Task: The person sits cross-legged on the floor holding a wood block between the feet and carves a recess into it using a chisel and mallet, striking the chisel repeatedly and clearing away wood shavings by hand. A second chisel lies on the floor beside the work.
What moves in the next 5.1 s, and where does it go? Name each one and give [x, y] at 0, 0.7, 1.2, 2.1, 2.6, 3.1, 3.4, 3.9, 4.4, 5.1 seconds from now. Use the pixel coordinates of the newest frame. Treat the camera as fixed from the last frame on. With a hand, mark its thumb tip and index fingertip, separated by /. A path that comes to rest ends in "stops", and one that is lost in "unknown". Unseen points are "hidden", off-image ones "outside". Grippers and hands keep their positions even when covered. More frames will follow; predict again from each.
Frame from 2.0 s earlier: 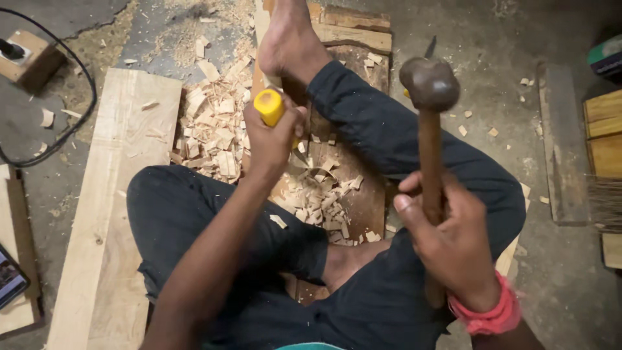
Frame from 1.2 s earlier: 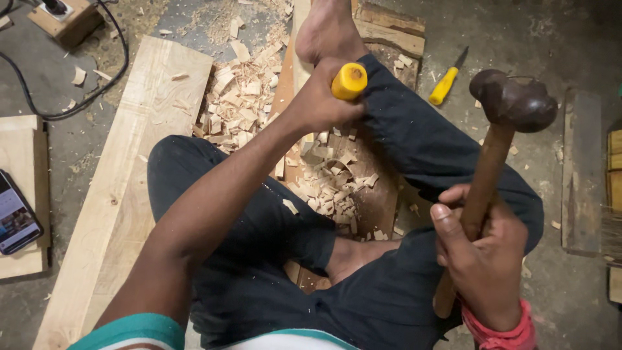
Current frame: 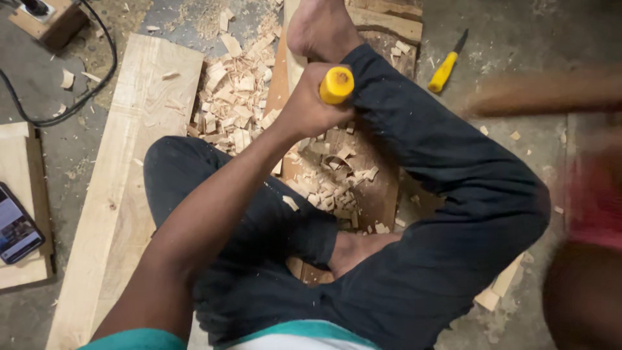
yellow-handled wide chisel: [333, 91] [323, 98] [325, 98] [323, 103] [327, 105] [316, 106] [323, 110] [331, 190] [333, 221] [325, 99]
wooden-handled ball-peen hammer: [573, 94] [373, 129] [411, 131] [590, 159] [383, 152] [401, 177] [409, 131] [326, 91] [379, 130] [438, 167]
left hand: [349, 112]/[345, 101] [343, 118]/[342, 109] [337, 114]/[332, 106] [337, 118]/[328, 112] [339, 125]/[344, 120] [331, 116]/[325, 114] [332, 127]/[330, 121] [331, 193]/[335, 171] [325, 239]/[328, 208] [338, 118]/[336, 110]
right hand: [351, 90]/[349, 43] [376, 152]/[381, 131] [350, 114]/[356, 98] [406, 107]/[412, 79] [382, 189]/[387, 182] [379, 207]/[384, 199] [391, 155]/[390, 144] [337, 105]/[348, 116] [383, 150]/[380, 162] [441, 202]/[422, 198]

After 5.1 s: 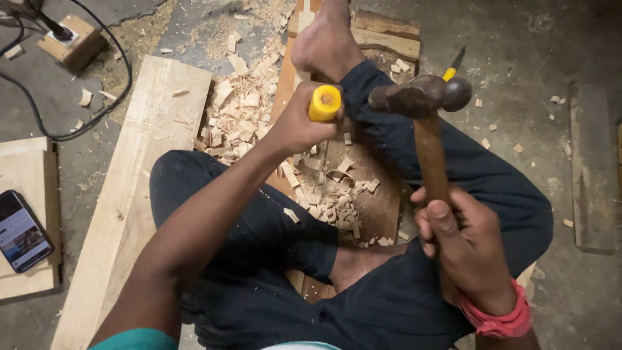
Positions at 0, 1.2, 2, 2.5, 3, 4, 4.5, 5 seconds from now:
yellow-handled wide chisel: [324, 109] [329, 121] [324, 125] [315, 132] [286, 111] [309, 100] [353, 119] [347, 123]
wooden-handled ball-peen hammer: [433, 170] [523, 140] [413, 158] [361, 158] [390, 193] [421, 216] [471, 198] [459, 156]
left hand: [336, 127]/[334, 118] [341, 143]/[338, 134] [329, 144]/[332, 124] [323, 151]/[323, 137] [308, 106]/[300, 112] [328, 118]/[325, 107] [366, 135]/[357, 122] [355, 141]/[352, 132]
right hand: [437, 204]/[420, 202] [467, 200]/[455, 204] [410, 183]/[410, 188] [376, 174]/[388, 183] [384, 212]/[380, 229] [415, 246]/[404, 257] [463, 236]/[449, 239] [459, 213]/[459, 213]

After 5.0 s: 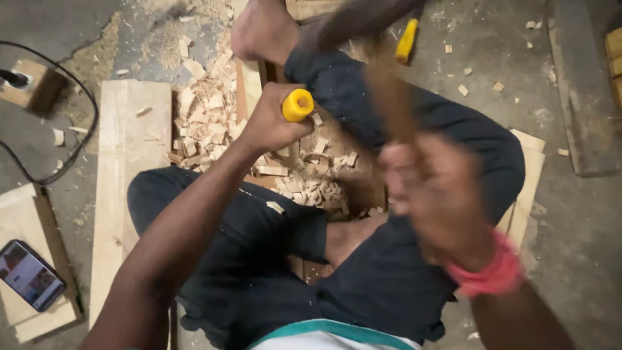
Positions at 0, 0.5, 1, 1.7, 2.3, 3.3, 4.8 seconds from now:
yellow-handled wide chisel: [296, 108] [290, 114] [287, 123] [279, 129] [278, 147] [225, 161] [270, 118]
wooden-handled ball-peen hammer: [398, 117] [435, 109] [411, 113] [365, 162] [335, 169] [336, 214] [356, 210]
pale wood block with tenon ends: [254, 80] [254, 80] [254, 80] [254, 80] [254, 80] [254, 80] [236, 85]
left hand: [309, 123]/[304, 115] [302, 130]/[297, 121] [297, 142]/[291, 130] [290, 144]/[287, 133] [296, 164]/[291, 154] [240, 143]/[236, 147] [279, 135]/[278, 128]
right hand: [408, 172]/[410, 171] [425, 170]/[421, 169] [423, 154]/[404, 160] [350, 169]/[356, 168] [332, 192]/[333, 198] [325, 201]/[322, 200] [346, 197]/[341, 200]

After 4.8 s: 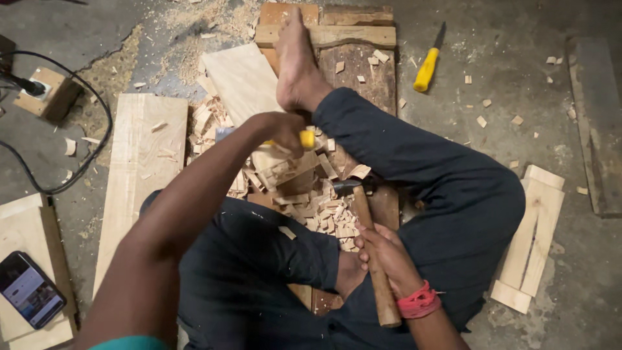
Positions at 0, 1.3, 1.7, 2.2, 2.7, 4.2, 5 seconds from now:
yellow-handled wide chisel: [287, 141] [292, 127] [302, 97] [250, 81] [245, 92] [266, 99] [262, 133]
wooden-handled ball-peen hammer: [371, 243] [391, 262] [398, 264] [359, 251] [364, 239] [307, 100] [330, 118]
pale wood block with tenon ends: [257, 109] [324, 146] [340, 141] [302, 143] stops
left hand: [295, 160]/[294, 151] [315, 159]/[321, 116] [330, 106]/[329, 83] [270, 66]/[252, 52] [271, 79]/[259, 80] [296, 100]/[282, 97] [284, 129]/[272, 134]
right hand: [361, 228]/[356, 231] [383, 255]/[381, 258] [389, 265]/[386, 267] [361, 277]/[358, 271] [362, 269]/[363, 251] [316, 120]/[318, 96] [324, 156]/[336, 169]

